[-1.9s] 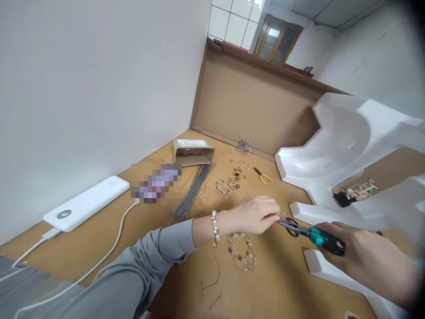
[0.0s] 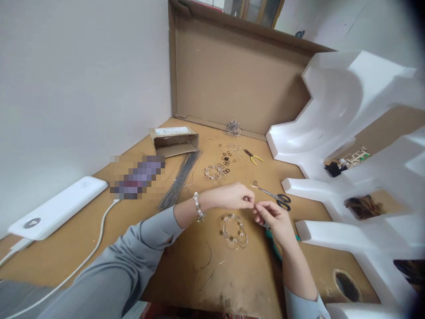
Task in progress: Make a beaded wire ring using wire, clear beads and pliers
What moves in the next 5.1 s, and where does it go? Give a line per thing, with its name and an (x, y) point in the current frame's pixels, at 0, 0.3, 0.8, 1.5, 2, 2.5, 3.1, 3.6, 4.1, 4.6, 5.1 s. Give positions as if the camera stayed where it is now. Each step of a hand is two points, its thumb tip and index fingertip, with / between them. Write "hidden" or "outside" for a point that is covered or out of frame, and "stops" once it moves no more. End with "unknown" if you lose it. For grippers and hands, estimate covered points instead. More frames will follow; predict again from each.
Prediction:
beaded wire ring: (233, 230) (233, 230) (234, 233) (231, 231) (229, 227) (228, 232) (229, 231) (231, 226) (237, 218) (240, 217) (240, 221)
short piece of thin wire: (254, 206) (251, 207) (243, 218) (242, 217) (239, 213) (239, 215) hidden hidden hidden hidden hidden
left hand: (251, 206)/(251, 209) (240, 207)/(243, 208) (235, 213)/(233, 217) (237, 209)/(234, 214) (238, 207)/(235, 213) (239, 211)/(237, 214) (241, 218)/(248, 210) (240, 208)/(236, 208) (239, 208)/(238, 207) (239, 207)/(238, 205) (238, 213)/(239, 217)
right hand: (257, 207)/(254, 209) (254, 207)/(254, 211) (247, 218)/(247, 221) (247, 217)/(245, 221) (245, 217)/(241, 219) (244, 218)/(241, 221) (243, 214)/(242, 217) (245, 212)/(248, 211) (242, 215)/(243, 218) (247, 215)/(248, 214) (243, 220)/(243, 220)

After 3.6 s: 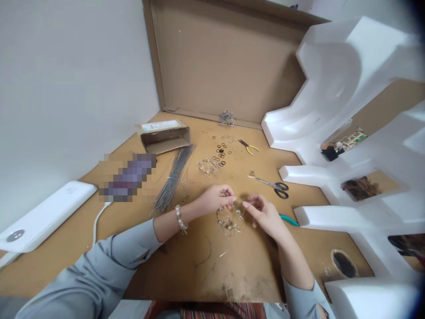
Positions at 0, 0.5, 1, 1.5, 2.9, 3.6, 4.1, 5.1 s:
green-handled pliers: (284, 218) (284, 218) (284, 218) (284, 218) (284, 218) (271, 217) (268, 223) (271, 233)
beaded wire ring: (230, 219) (235, 211) (238, 210) (239, 213) (237, 214) (235, 210) (234, 218) (238, 228)
left hand: (238, 201)/(233, 201) (236, 201)/(236, 199) (237, 199)/(235, 198) (235, 205)/(237, 210) (235, 206)/(234, 209) (236, 201)/(234, 203) (239, 208)/(238, 212) (241, 218)/(239, 222)
right hand: (243, 204)/(246, 203) (240, 207)/(242, 209) (245, 207)/(246, 206) (241, 212)/(241, 212) (241, 211)/(239, 210) (261, 214)/(261, 204) (283, 237)/(277, 220) (293, 240)/(287, 235)

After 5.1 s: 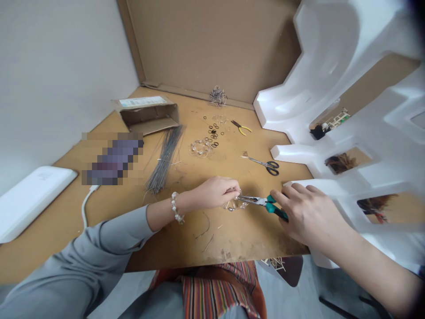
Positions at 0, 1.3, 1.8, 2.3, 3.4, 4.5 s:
beaded wire ring: (234, 202) (235, 207) (233, 202) (229, 204) (230, 211) (227, 214)
left hand: (237, 193)/(235, 197) (238, 193)/(237, 196) (237, 190)/(235, 193) (233, 188)/(233, 192) (227, 195)/(229, 195) (229, 198)/(232, 197)
right hand: (284, 207)/(279, 204) (280, 217)/(282, 216) (279, 218)/(281, 217) (274, 214)/(273, 207) (240, 193)/(239, 194) (242, 199)/(240, 202)

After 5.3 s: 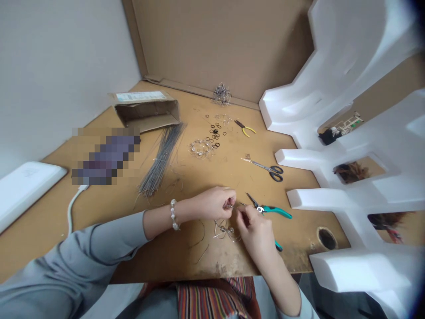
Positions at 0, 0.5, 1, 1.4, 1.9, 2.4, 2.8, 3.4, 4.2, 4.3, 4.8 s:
right hand: (241, 212)/(237, 215) (241, 212)/(236, 212) (242, 211)/(237, 212) (243, 213)/(237, 210) (240, 215)/(237, 211) (248, 219)/(243, 213) (245, 218)/(243, 206) (245, 220)/(241, 217) (245, 216)/(239, 213) (244, 216)/(238, 214) (250, 214)/(245, 214)

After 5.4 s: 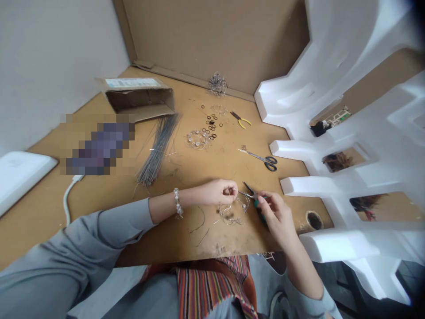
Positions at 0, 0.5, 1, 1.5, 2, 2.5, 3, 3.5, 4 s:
green-handled pliers: (257, 201) (261, 200) (237, 172) stops
beaded wire ring: (232, 209) (232, 206) (217, 167) (222, 166) stops
left hand: (231, 199)/(233, 199) (232, 194)/(232, 194) (216, 163)/(216, 160) (217, 160)/(217, 159) (220, 159)/(219, 159) (218, 153)/(217, 159) (219, 155)/(217, 161) stops
right hand: (258, 201)/(257, 194) (265, 208)/(264, 194) (243, 180)/(239, 169) (244, 178)/(242, 167) (245, 177)/(243, 167) (244, 176)/(242, 165) (243, 177)/(241, 166) stops

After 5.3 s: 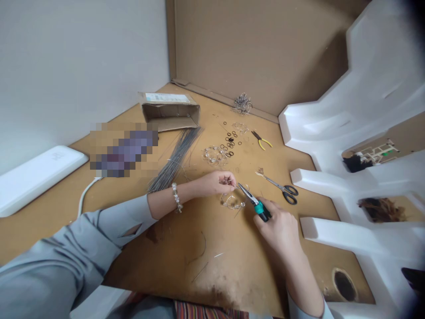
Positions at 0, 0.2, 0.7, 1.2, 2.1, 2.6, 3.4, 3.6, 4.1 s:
beaded wire ring: (233, 198) (233, 199) (237, 198) (237, 204) (239, 203) stops
right hand: (262, 214)/(256, 199) (261, 213)/(256, 198) (262, 210)/(262, 196) (270, 213)/(269, 201) (272, 212)/(270, 200) (273, 214)/(271, 200) (275, 216)/(275, 213) (275, 214)/(274, 208) (276, 214)/(277, 214)

